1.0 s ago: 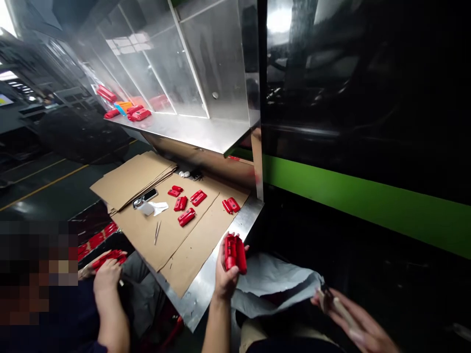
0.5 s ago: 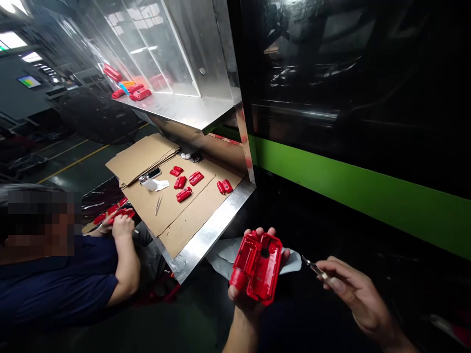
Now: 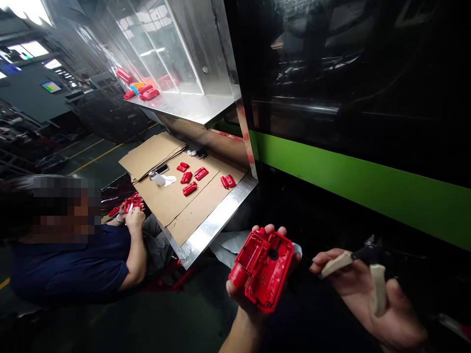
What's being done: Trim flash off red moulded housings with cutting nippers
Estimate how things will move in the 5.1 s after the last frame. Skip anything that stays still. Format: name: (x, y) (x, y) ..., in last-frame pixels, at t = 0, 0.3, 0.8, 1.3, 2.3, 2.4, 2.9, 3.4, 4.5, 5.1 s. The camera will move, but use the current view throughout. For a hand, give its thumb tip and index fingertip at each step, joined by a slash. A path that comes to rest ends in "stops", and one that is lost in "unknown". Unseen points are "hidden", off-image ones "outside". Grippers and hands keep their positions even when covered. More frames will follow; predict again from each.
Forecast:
red moulded housing: (261, 269) (264, 285) (281, 292) (284, 294) (290, 285) (290, 287) (293, 286) (298, 288) (288, 299) (285, 293)
cream-handled cutting nippers: (362, 265) (376, 276) (340, 285) (309, 287) (306, 282) (306, 281) (308, 282) (312, 285) (309, 317) (303, 319)
left hand: (226, 279)/(256, 229) (227, 313)/(257, 238) outside/(272, 247) outside/(271, 248) outside/(279, 242) outside/(279, 244) outside/(286, 243) outside/(289, 244) (237, 277)/(304, 246) unknown
right hand: (394, 285)/(332, 257) (428, 303)/(343, 268) (346, 308)/(332, 262) (316, 309)/(316, 261) (310, 304)/(311, 258) (310, 305)/(312, 260) (309, 298)/(310, 261) (314, 299)/(314, 270) (328, 326)/(310, 288) (316, 324)/(296, 292)

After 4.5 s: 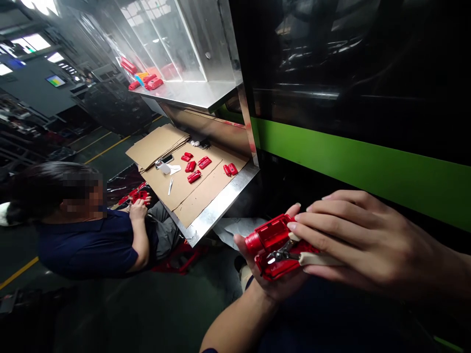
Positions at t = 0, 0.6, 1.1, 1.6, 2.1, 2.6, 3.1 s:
red moulded housing: (278, 247) (277, 247) (276, 246) (276, 245) (278, 243) (280, 243) (275, 233)
cream-handled cutting nippers: (293, 252) (288, 253) (287, 251) (287, 253) (289, 251) (290, 250) (311, 254)
right hand: (308, 259)/(295, 229) (298, 258)/(283, 233) (299, 255)/(283, 233) (300, 255)/(285, 235) (299, 251)/(284, 231) (304, 250)/(296, 238) (288, 257)/(292, 256)

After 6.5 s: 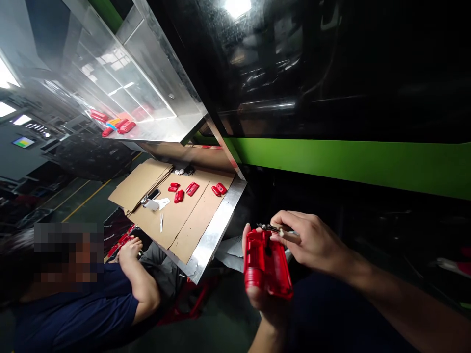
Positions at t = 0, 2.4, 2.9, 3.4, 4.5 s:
red moulded housing: (267, 265) (175, 216) stops
red moulded housing: (219, 189) (219, 189) (219, 193) (247, 233) (248, 236)
cream-handled cutting nippers: (281, 231) hidden hidden hidden (297, 233)

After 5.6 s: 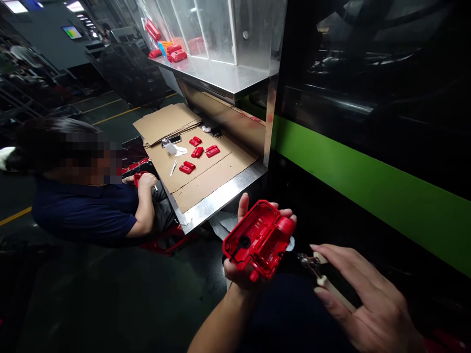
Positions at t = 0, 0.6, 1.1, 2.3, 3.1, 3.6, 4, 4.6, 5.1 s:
red moulded housing: (259, 240) (266, 256) (263, 248) (267, 242) (266, 242) (264, 241) (265, 244) (283, 261) (229, 222)
cream-handled cutting nippers: (318, 270) (315, 277) (312, 272) (295, 231) (290, 227) (284, 232) (285, 239) (306, 226) (333, 213)
left hand: (227, 263)/(248, 198) (265, 322)/(248, 214) (266, 302)/(246, 212) (276, 287)/(242, 210) (300, 286)/(245, 215) (294, 267)/(249, 227) (288, 258)/(258, 230) (305, 310)/(264, 212) (206, 222)/(228, 199)
right hand: (320, 285)/(319, 250) (315, 290)/(315, 258) (313, 279)/(312, 261) (296, 240)/(294, 218) (291, 236)/(288, 217) (288, 239)/(279, 229) (289, 242)/(287, 244) (297, 227)/(298, 222) (333, 221)/(332, 216)

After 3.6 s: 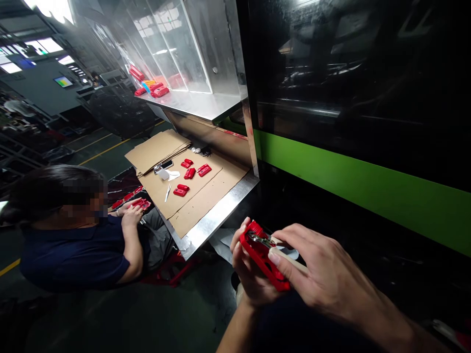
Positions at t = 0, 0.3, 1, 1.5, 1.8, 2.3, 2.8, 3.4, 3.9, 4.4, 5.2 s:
red moulded housing: (263, 255) (267, 257) (288, 275) (227, 241) (240, 245) (263, 260) (269, 264) (272, 262) (279, 260) (273, 266) (267, 254)
cream-handled cutting nippers: (273, 246) (276, 253) (293, 236) (323, 215) (333, 223) (272, 250) (273, 252) (274, 249) (283, 246) (282, 250) (277, 285)
left hand: (289, 280)/(238, 247) (285, 271)/(249, 248) (297, 327)/(252, 228) (198, 248)/(220, 219) (207, 241)/(240, 218) (236, 240)/(268, 233) (247, 245)/(273, 242) (251, 242)/(278, 242) (250, 241)/(285, 239) (259, 259)/(292, 243) (259, 300)/(262, 232)
right hand: (277, 252)/(269, 243) (279, 256)/(279, 257) (285, 238)/(285, 233) (325, 224)/(323, 218) (324, 228)/(330, 222) (272, 259)/(267, 234) (271, 258)/(267, 236) (273, 255)/(271, 236) (280, 262)/(284, 241) (270, 255)/(272, 248) (267, 283)/(266, 279)

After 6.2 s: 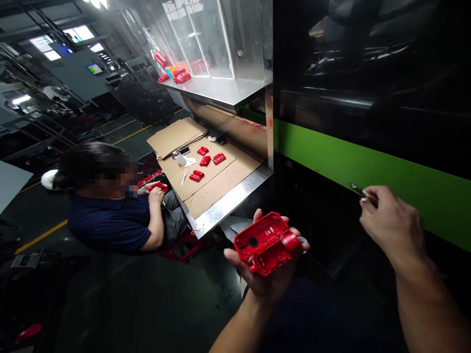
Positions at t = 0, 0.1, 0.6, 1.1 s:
red moulded housing: (268, 244) (268, 243) (264, 227) (248, 208)
cream-handled cutting nippers: (364, 195) (367, 210) (389, 232) (369, 209)
left hand: (222, 248)/(256, 213) (223, 242)/(259, 210) (224, 223)/(258, 199) (214, 206)/(245, 182)
right hand: (361, 201)/(366, 198) (363, 211)/(364, 212) (374, 234)/(386, 236) (356, 209)/(364, 217)

